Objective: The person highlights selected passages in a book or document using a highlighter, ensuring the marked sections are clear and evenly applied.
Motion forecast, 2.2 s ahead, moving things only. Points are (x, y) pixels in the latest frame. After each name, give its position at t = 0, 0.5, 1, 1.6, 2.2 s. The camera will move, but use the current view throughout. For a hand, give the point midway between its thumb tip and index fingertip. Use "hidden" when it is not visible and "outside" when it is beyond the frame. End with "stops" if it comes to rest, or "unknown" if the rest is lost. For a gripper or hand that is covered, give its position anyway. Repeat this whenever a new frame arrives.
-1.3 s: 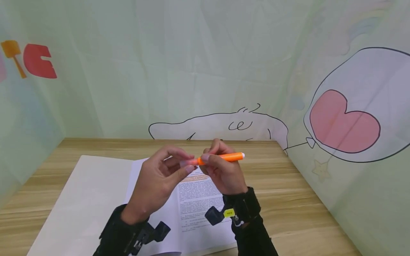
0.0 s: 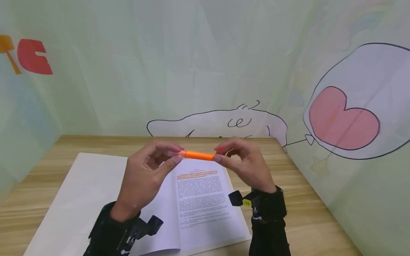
orange highlighter: (202, 156) (208, 165) (234, 147) (251, 177) (252, 180)
left hand: (175, 155) (182, 154) (167, 145) (167, 148) (162, 161)
right hand: (206, 156) (193, 163) (226, 151) (242, 173) (244, 168)

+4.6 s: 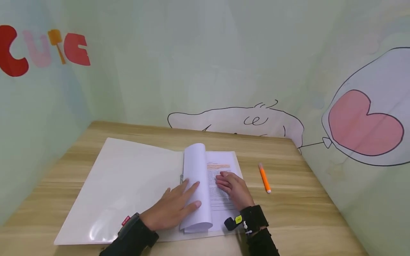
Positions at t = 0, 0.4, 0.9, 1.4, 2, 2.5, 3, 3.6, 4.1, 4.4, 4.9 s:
white folder: (135, 188) (135, 188) (135, 188) (135, 188) (135, 188) (151, 185) (164, 182) (212, 189) (212, 194) stops
printed paper sheet: (195, 188) (206, 191) (213, 189) (213, 191) (213, 191) (213, 191) (213, 191) hidden hidden hidden hidden
left hand: (192, 189) (205, 188) (215, 184) (157, 163) unknown
right hand: (215, 171) (213, 174) (233, 169) (257, 165) (240, 172) (240, 174) (239, 173) (242, 173) stops

